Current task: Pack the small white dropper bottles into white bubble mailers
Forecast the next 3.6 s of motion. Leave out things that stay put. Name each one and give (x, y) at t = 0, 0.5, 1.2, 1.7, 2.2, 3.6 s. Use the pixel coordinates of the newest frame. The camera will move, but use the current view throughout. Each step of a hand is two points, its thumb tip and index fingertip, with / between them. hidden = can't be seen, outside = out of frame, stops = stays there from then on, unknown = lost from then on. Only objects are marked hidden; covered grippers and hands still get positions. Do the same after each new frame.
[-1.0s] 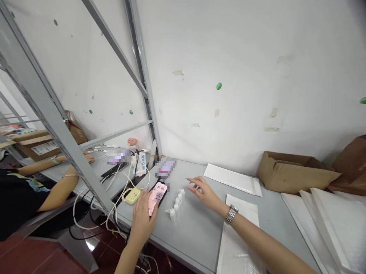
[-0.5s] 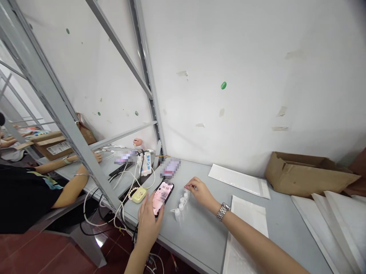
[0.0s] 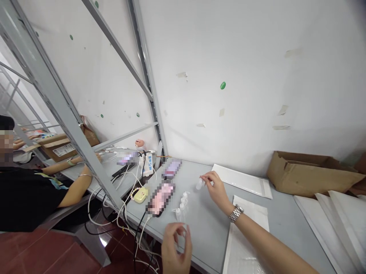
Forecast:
white bubble mailer: (248, 237) (248, 237) (253, 243) (237, 192) (243, 208) (257, 209)
small white dropper bottle: (200, 184) (258, 219) (267, 197) (260, 218) hidden (329, 221)
left hand: (185, 233)/(185, 227) (233, 217)/(225, 204) (267, 213)/(262, 213) (226, 176)/(226, 175) (268, 223)/(260, 199) (256, 209)/(263, 198)
right hand: (203, 176)/(201, 179) (252, 200)/(254, 208) (283, 190)/(278, 196) (262, 199)/(260, 206) (257, 219)/(248, 215) outside/(363, 225)

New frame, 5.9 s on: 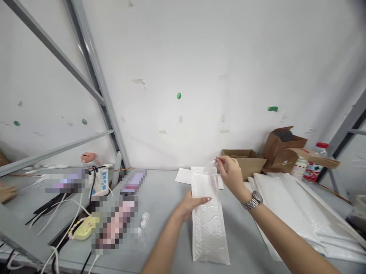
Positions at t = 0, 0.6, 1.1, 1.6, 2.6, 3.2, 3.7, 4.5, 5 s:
white bubble mailer: (208, 217) (201, 199) (197, 197) (204, 225) (299, 199) stops
white bubble mailer: (189, 177) (189, 177) (189, 177) (189, 177) (189, 177) (189, 177) (198, 178) (224, 214) (222, 211)
left hand: (210, 199)/(210, 193) (203, 188)/(200, 183) (205, 191)/(198, 184) (215, 208)/(216, 204) (198, 193)/(201, 192) (198, 190)/(199, 189) (185, 183)/(183, 177) (205, 200)/(199, 190) (205, 205)/(200, 194)
right hand: (217, 161)/(215, 162) (213, 176)/(211, 168) (203, 214)/(200, 192) (225, 180)/(217, 190) (348, 223)/(326, 208) (241, 200)/(236, 193) (204, 178)/(211, 173) (166, 198)/(161, 196) (145, 213)/(141, 216)

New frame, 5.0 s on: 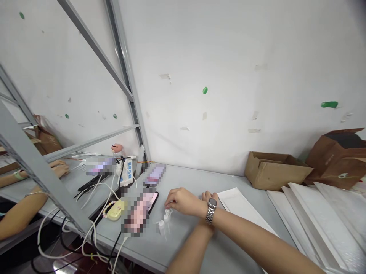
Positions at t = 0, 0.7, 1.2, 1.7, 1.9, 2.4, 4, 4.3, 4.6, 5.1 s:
white bubble mailer: (249, 221) (254, 235) (236, 239) (235, 236) (233, 237) (233, 238) (230, 224) (224, 237) (233, 240) (234, 234)
small white dropper bottle: (168, 213) (234, 198) (243, 203) (258, 191) (261, 196) (266, 204) hidden hidden hidden hidden
pair of small white dropper bottles: (164, 225) (164, 225) (164, 225) (164, 225) (164, 225) (164, 225) (163, 220) (218, 184) (251, 192) (255, 190)
left hand: (228, 210)/(221, 197) (224, 200)/(219, 199) (231, 199)/(226, 195) (239, 201)/(239, 198) (239, 202)/(240, 201) (240, 204)/(240, 205) (223, 191)/(223, 192) (223, 192)/(223, 191) (241, 209)/(240, 209) (239, 204)/(239, 204)
right hand: (167, 207)/(163, 209) (240, 188)/(241, 193) (251, 197)/(249, 200) (266, 186)/(261, 188) (270, 185)/(268, 191) (274, 198)/(269, 202) (162, 216)/(163, 222) (218, 179)/(218, 186) (261, 184)/(261, 197) (265, 182)/(263, 193)

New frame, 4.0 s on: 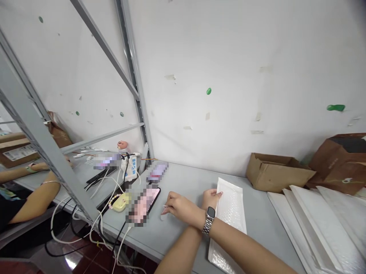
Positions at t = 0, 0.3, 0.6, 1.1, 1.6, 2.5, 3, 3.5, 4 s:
white bubble mailer: (229, 222) (222, 234) (230, 237) (231, 231) (229, 230) (222, 194) (222, 192) (224, 203) (217, 180)
pair of small white dropper bottles: (164, 214) (218, 183) (251, 192) (255, 191) (249, 199) hidden hidden hidden hidden
left hand: (223, 190)/(223, 191) (223, 191)/(223, 190) (240, 207)/(239, 208) (237, 203)/(238, 204) (240, 203)/(241, 203) (208, 177)/(208, 176) (224, 184)/(219, 184) (198, 163)/(208, 166) (196, 174)/(194, 168)
right hand: (164, 210)/(164, 216) (218, 177)/(218, 184) (261, 185)/(261, 197) (265, 183)/(262, 194) (250, 189)/(253, 202) (239, 194)/(231, 188) (230, 209)/(224, 196) (233, 211)/(230, 209) (259, 187)/(259, 184)

